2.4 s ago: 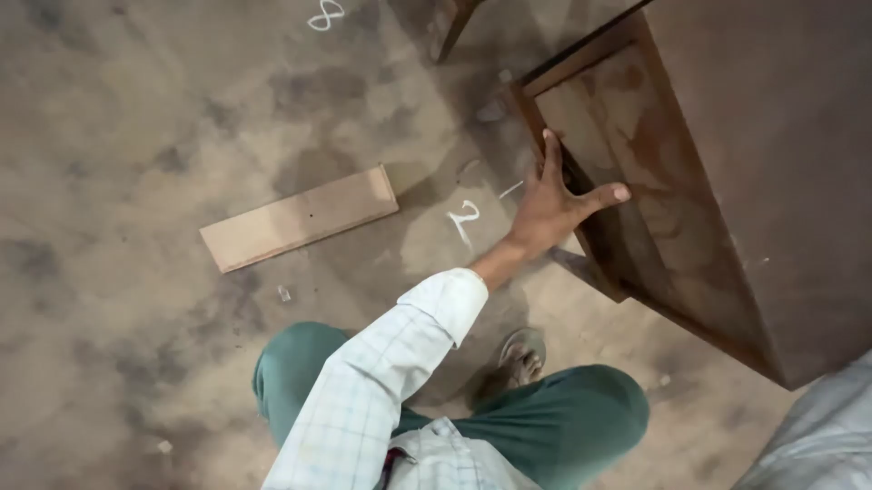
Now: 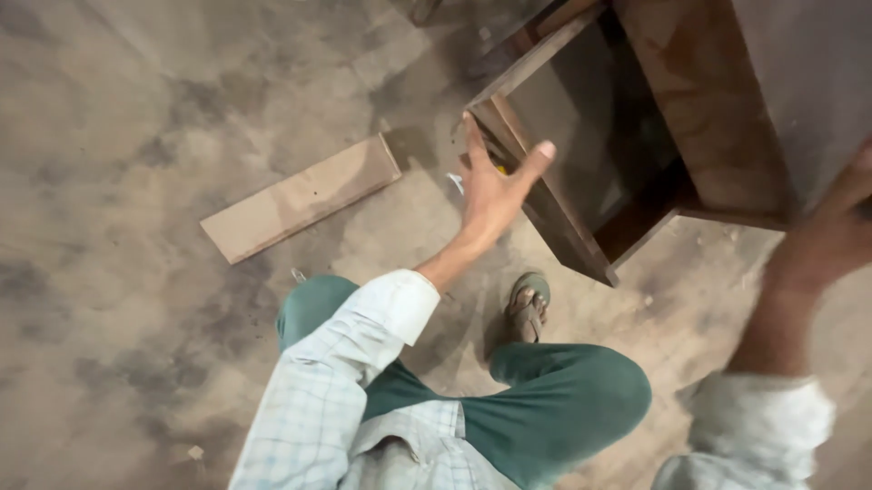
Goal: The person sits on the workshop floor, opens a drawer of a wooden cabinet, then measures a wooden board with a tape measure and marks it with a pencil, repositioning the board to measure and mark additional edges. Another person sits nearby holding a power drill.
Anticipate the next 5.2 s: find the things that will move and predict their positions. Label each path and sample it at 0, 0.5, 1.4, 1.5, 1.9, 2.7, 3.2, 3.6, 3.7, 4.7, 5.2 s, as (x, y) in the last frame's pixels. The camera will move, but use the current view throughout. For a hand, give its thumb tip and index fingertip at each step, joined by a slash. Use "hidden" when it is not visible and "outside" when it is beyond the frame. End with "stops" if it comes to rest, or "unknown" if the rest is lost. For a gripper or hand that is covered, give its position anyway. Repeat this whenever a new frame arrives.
wooden drawer: (579, 147) (595, 153) (628, 243) (624, 242) (551, 298) (497, 271) (510, 291) (524, 303) stops
yellow tape measure: (501, 169) (454, 141) (418, 283) (399, 270) (388, 254) (405, 285) (428, 274) (443, 277) (447, 276) (507, 315) (504, 312)
red pencil: hidden (590, 182) (590, 178) (557, 197) (480, 280) hidden hidden (497, 364) (529, 352) (561, 290) (562, 297)
left hand: (544, 150)/(460, 116) (457, 100)/(431, 77) (419, 245)/(406, 211) (407, 235)/(392, 203) (405, 227)/(387, 217) (432, 259)/(419, 251) (459, 255)/(441, 234) (450, 243)/(452, 214) (452, 246)/(451, 210) (541, 341)/(532, 270) (503, 326)/(537, 282)

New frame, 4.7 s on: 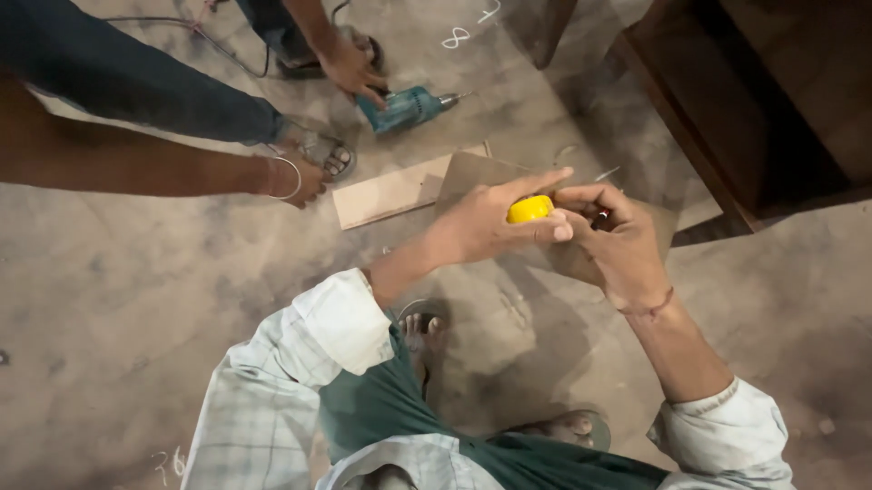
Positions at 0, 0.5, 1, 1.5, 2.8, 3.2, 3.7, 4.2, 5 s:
yellow tape measure: (530, 210) (537, 231) (536, 235) (496, 190) (433, 186) (429, 187) (436, 184) (431, 189) (428, 192)
left hand: (559, 235)/(566, 174) (535, 252)/(571, 193) (515, 246)/(570, 196) (512, 203)/(512, 165) (429, 195)/(436, 177) (423, 197)/(435, 182) (421, 192)/(439, 180) (416, 193)/(432, 184) (417, 199)/(433, 186)
right hand: (561, 218)/(561, 198) (559, 235)/(570, 216) (553, 240)/(572, 232) (639, 192)/(649, 189) (680, 258)/(689, 262) (698, 235)/(701, 239) (669, 221)/(671, 202) (679, 256)/(688, 241) (678, 255)/(684, 230)

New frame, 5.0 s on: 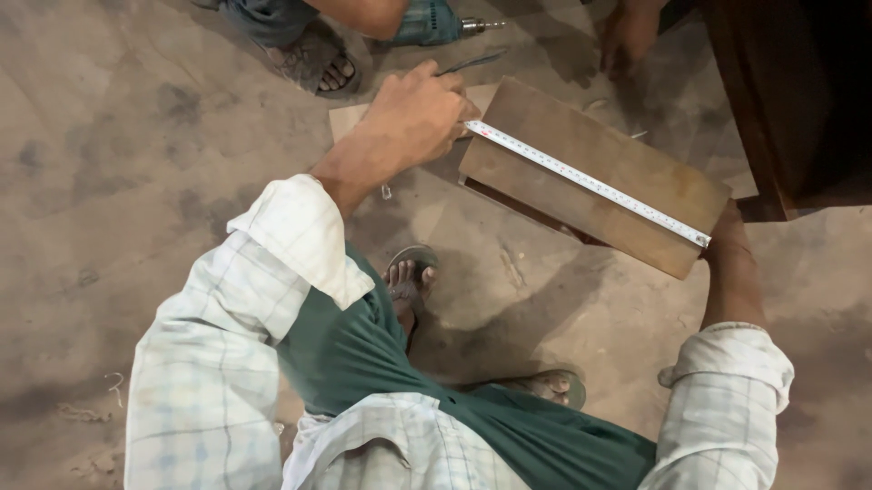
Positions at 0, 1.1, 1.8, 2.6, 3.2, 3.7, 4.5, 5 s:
right hand: (687, 232)/(699, 207) (688, 177)/(700, 168) (677, 182)/(683, 172) (683, 184)/(688, 165) (675, 189)/(684, 165) (673, 193)/(683, 161) (705, 196)/(712, 171) (694, 191)/(701, 166)

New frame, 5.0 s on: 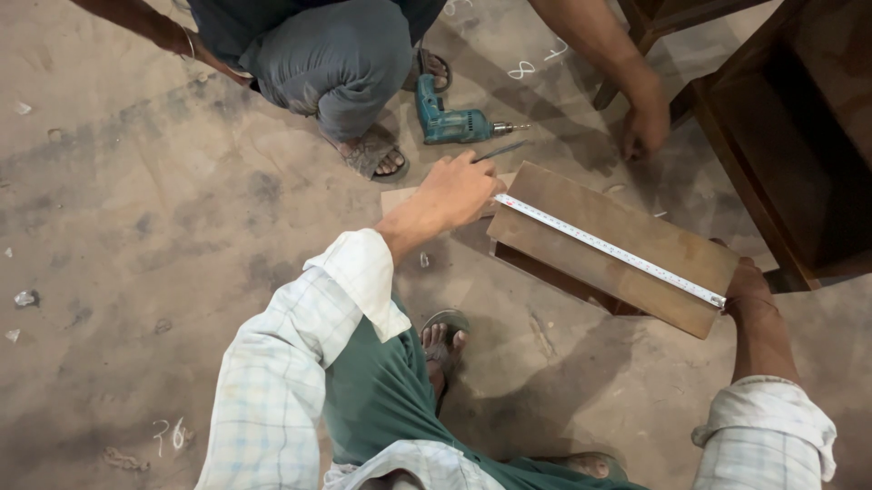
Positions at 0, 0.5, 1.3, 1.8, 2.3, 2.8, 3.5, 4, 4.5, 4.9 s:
right hand: (717, 271)/(722, 248) (698, 274)/(704, 248) (700, 283)/(706, 248) (705, 284)/(710, 255) (708, 289)/(712, 254) (694, 274)/(703, 251) (698, 272)/(707, 251) stops

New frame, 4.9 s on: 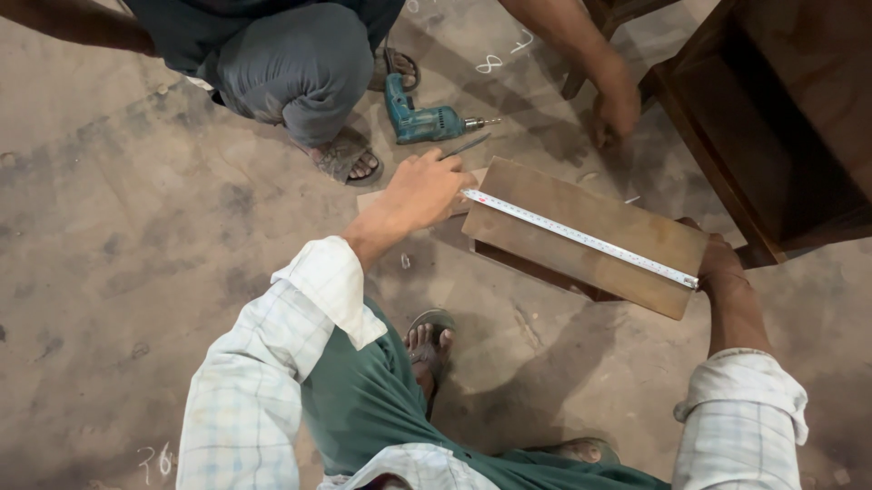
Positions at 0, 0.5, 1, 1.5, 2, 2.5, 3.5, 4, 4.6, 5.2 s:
wooden drawer: (585, 238) (584, 240) (584, 240) (588, 243) (562, 250) (554, 245) (558, 240) (580, 245) stops
red pencil: hidden hidden hidden hidden (628, 195) (583, 195) (585, 201) (680, 203) (698, 194) (677, 200)
right hand: (674, 250)/(676, 232) (675, 219)/(681, 209) (686, 194)/(675, 198) (697, 179)/(680, 182) (603, 180)/(608, 167) (569, 181)/(577, 177) (568, 187)/(573, 179) (665, 189)/(667, 176) (676, 181)/(671, 185) (654, 190)/(659, 193)

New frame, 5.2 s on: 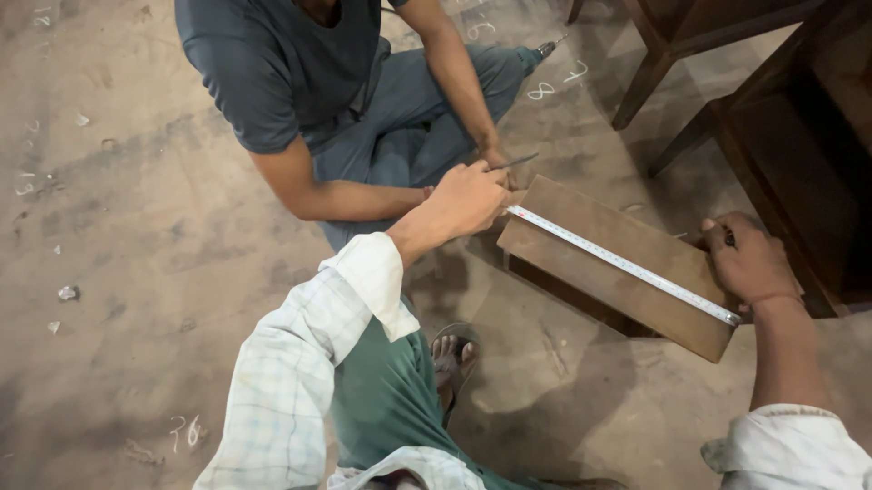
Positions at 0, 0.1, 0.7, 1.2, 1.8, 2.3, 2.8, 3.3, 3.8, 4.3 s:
left hand: (495, 210)/(508, 205) (496, 210)/(510, 205) (496, 210)/(509, 204) (498, 210)/(509, 205) (500, 209)/(506, 204) (497, 210)/(501, 200) (496, 206)/(507, 187) (498, 206)/(506, 192) (496, 209)/(507, 187) (498, 209)/(509, 195)

